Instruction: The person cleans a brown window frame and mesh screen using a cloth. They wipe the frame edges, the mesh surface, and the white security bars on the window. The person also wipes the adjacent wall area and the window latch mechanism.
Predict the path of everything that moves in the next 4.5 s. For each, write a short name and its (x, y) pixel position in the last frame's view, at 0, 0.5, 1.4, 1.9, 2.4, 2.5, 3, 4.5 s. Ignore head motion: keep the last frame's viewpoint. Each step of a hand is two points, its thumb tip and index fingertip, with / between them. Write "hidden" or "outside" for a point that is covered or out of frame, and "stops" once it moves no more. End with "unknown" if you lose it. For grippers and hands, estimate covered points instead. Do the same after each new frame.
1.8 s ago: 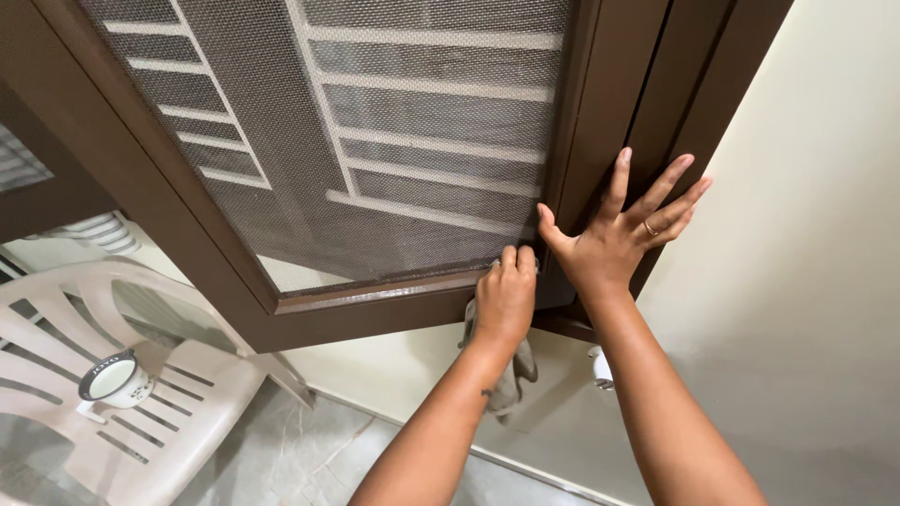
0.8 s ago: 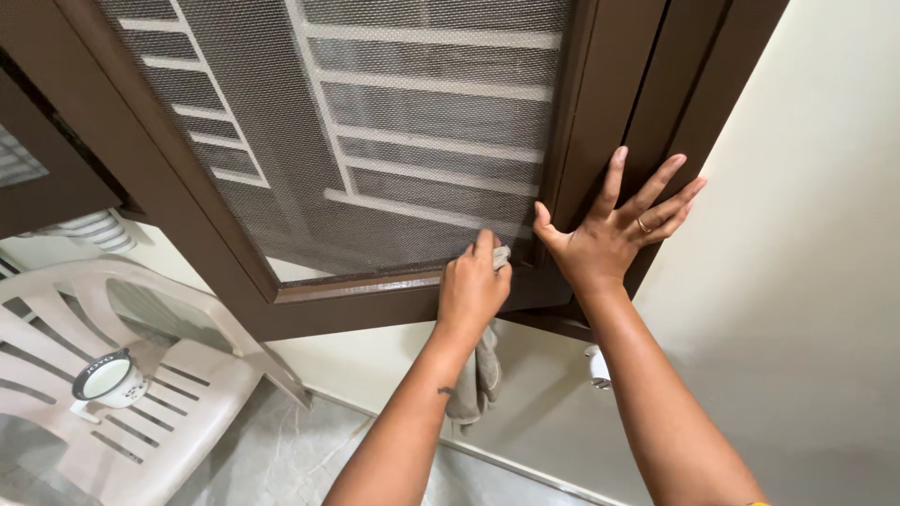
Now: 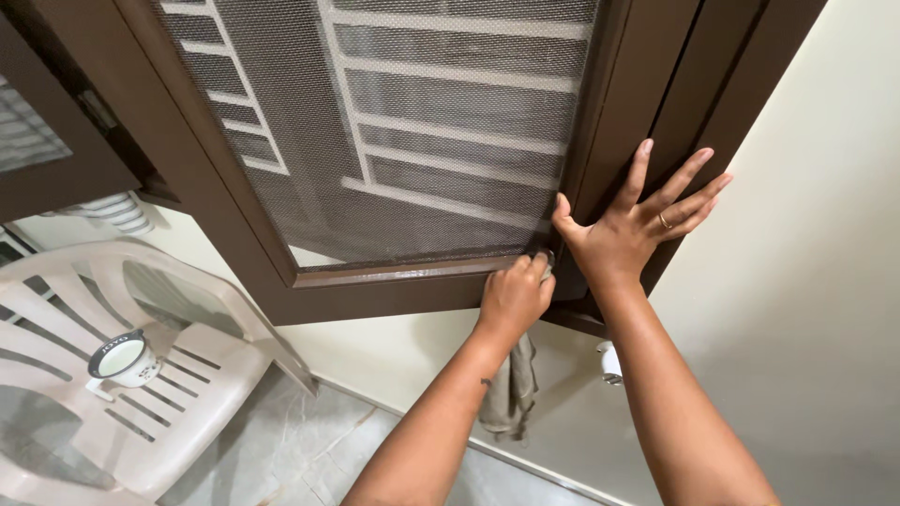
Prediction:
grey-green cleaning cloth: (510, 372) (391, 366) (556, 317) (449, 348) (340, 361) (400, 358) (560, 328) outside
brown-framed mesh window shutter: (394, 141) (419, 151) (437, 169) (441, 181) (433, 180) (430, 182) (425, 184) (447, 461)
left hand: (548, 274)/(544, 253) (378, 313)/(382, 291) (242, 239)/(248, 243) (254, 261)/(260, 250) (251, 273)/(254, 262) (249, 273)/(253, 262) (248, 285)/(255, 273) outside
right hand: (562, 199)/(650, 150) (562, 210)/(598, 164) (582, 302)/(621, 271) (414, 321)/(426, 290) (386, 320)/(400, 310) (447, 305)/(464, 301) (541, 301)/(575, 287) outside

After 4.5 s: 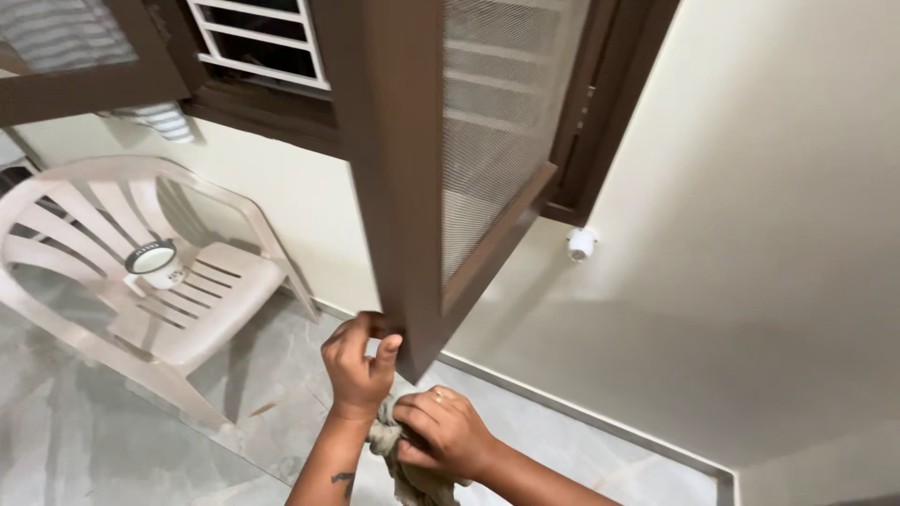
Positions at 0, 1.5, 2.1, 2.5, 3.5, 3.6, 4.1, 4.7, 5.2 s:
grey-green cleaning cloth: (408, 457) (742, 347) (653, 221) (613, 230) (497, 147) (489, 134) (438, 121) (407, 93) (444, 62)
brown-framed mesh window shutter: (471, 162) (843, 88) (848, 26) (815, 30) outside stops
left hand: (409, 328)/(387, 318) (648, 236)/(642, 201) (605, 183)/(609, 147) (610, 140)/(616, 106) (510, 97)/(513, 96) (493, 103)/(496, 96) (432, 64)/(454, 66) (399, 28)/(417, 45) (412, 33)/(399, 35)
right hand: (404, 445)/(399, 415) (806, 299)/(835, 292) (749, 172)/(774, 165) (655, 172)/(678, 167) (521, 105)/(528, 100) (503, 93)/(510, 88) (467, 56)/(459, 81) (453, 10)/(445, 35) (444, 6)/(474, 9)

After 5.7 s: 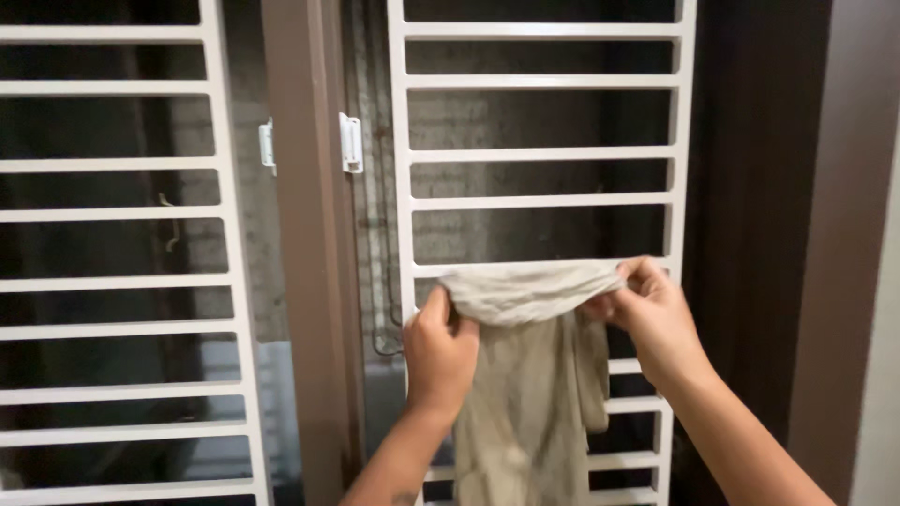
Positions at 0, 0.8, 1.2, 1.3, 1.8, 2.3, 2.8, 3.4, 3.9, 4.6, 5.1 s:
grey-green cleaning cloth: (527, 372) (502, 316) (548, 306) (568, 305) (649, 305) (648, 324) (637, 321) (607, 322) (511, 324) (451, 329) (435, 377)
left hand: (467, 305)/(462, 305) (461, 220)/(453, 196) (531, 213)/(516, 196) (552, 213)/(540, 192) (636, 211)/(634, 197) (660, 218)/(671, 199) (650, 209)/(655, 198) (594, 213)/(595, 207) (489, 221)/(489, 217) (407, 230)/(395, 197) (397, 274)/(395, 263)
right hand: (600, 279)/(610, 279) (493, 222)/(476, 190) (554, 225)/(536, 191) (576, 224)/(560, 191) (665, 226)/(656, 186) (661, 230)/(703, 175) (657, 228)/(682, 178) (613, 218)/(617, 182) (518, 222)/(510, 186) (427, 230)/(413, 175) (404, 281)/(401, 225)

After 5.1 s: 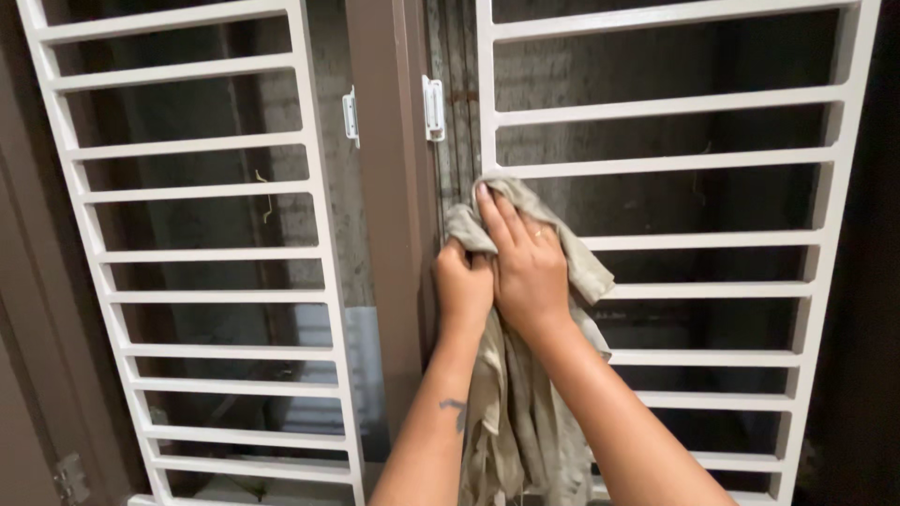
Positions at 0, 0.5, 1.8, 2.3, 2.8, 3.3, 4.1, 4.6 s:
grey-green cleaning cloth: (523, 351) (544, 381) (770, 380) (698, 375) (580, 378) (542, 378) (782, 389) (790, 331)
left hand: (482, 242)/(480, 231) (511, 287)/(512, 255) (760, 245)/(767, 222) (676, 253)/(682, 237) (542, 259)/(546, 237) (525, 264)/(525, 247) (743, 243)/(743, 235) (793, 230)/(794, 183)
right hand: (491, 250)/(489, 191) (549, 280)/(530, 229) (802, 254)/(792, 224) (713, 249)/(708, 215) (584, 249)/(570, 230) (560, 250)/(548, 231) (813, 250)/(800, 225) (894, 190)/(884, 141)

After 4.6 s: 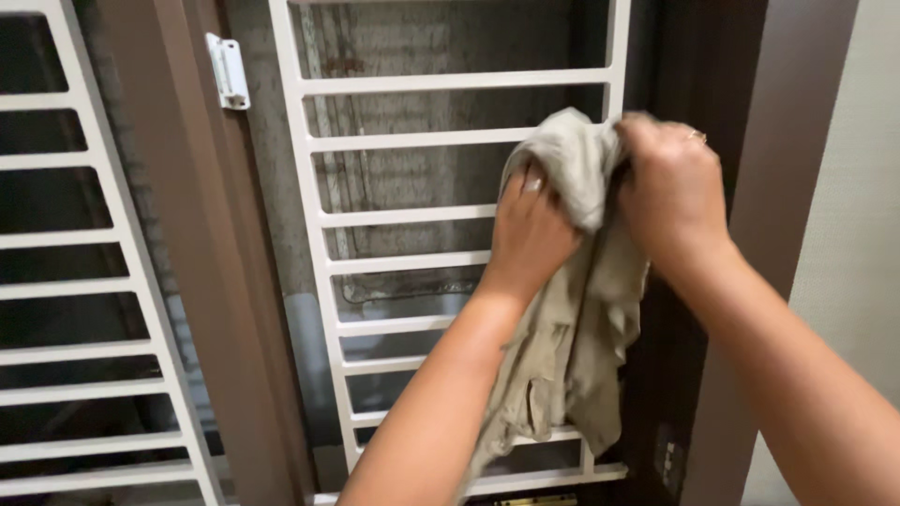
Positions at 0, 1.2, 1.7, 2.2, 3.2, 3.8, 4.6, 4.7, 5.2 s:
grey-green cleaning cloth: (574, 288) (591, 238) (592, 317) (590, 419) (316, 190) (339, 215) (337, 363) (337, 375) (345, 432)
left hand: (578, 201)/(576, 159) (601, 139)/(607, 115) (599, 229)/(605, 207) (596, 348)/(596, 323) (317, 77)/(304, 54) (294, 69)/(304, 62) (324, 264)/(334, 264) (327, 286)/(338, 287) (342, 377)/(349, 368)
right hand: (638, 165)/(627, 123) (608, 108)/(625, 71) (604, 206)/(617, 178) (606, 324)/(608, 303) (349, 49)/outside (293, 71)/(260, 11) (310, 277)/(281, 224) (313, 301)/(284, 249) (324, 396)/(303, 346)

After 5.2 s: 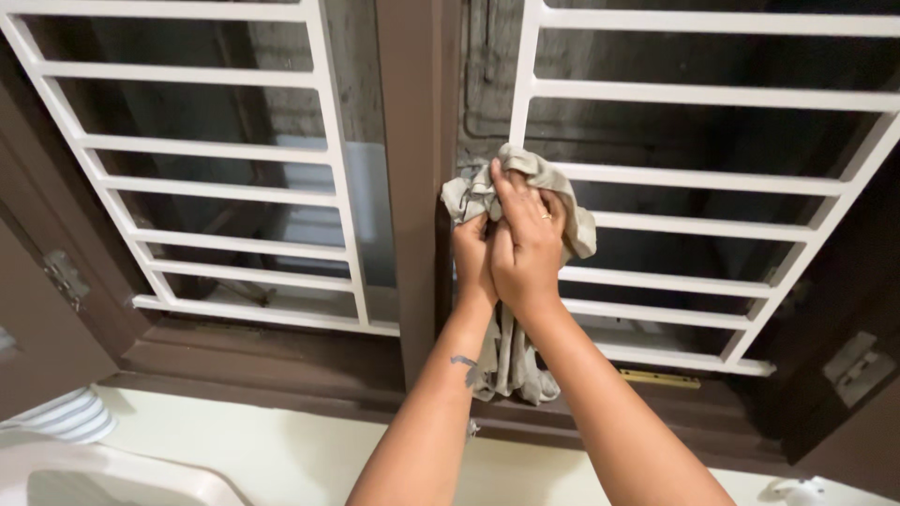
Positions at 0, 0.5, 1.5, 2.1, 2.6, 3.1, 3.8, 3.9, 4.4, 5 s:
grey-green cleaning cloth: (515, 267) (502, 321) (585, 264) (680, 293) (799, 311) (794, 259) (698, 251) (669, 252) (552, 259) (291, 338)
left hand: (507, 217)/(512, 209) (492, 303)/(493, 305) (563, 196)/(571, 170) (720, 206)/(731, 185) (854, 227)/(866, 198) (837, 123)/(850, 102) (722, 125)/(736, 104) (688, 125)/(702, 101) (539, 117)/(552, 98) (240, 219)/(196, 195)
right hand: (508, 227)/(497, 171) (489, 312)/(476, 274) (627, 204)/(605, 156) (777, 227)/(777, 176) (866, 237)/outside (894, 119)/outside (768, 114)/(766, 91) (734, 114)/(733, 87) (587, 113)/(586, 72) (343, 164)/(347, 158)

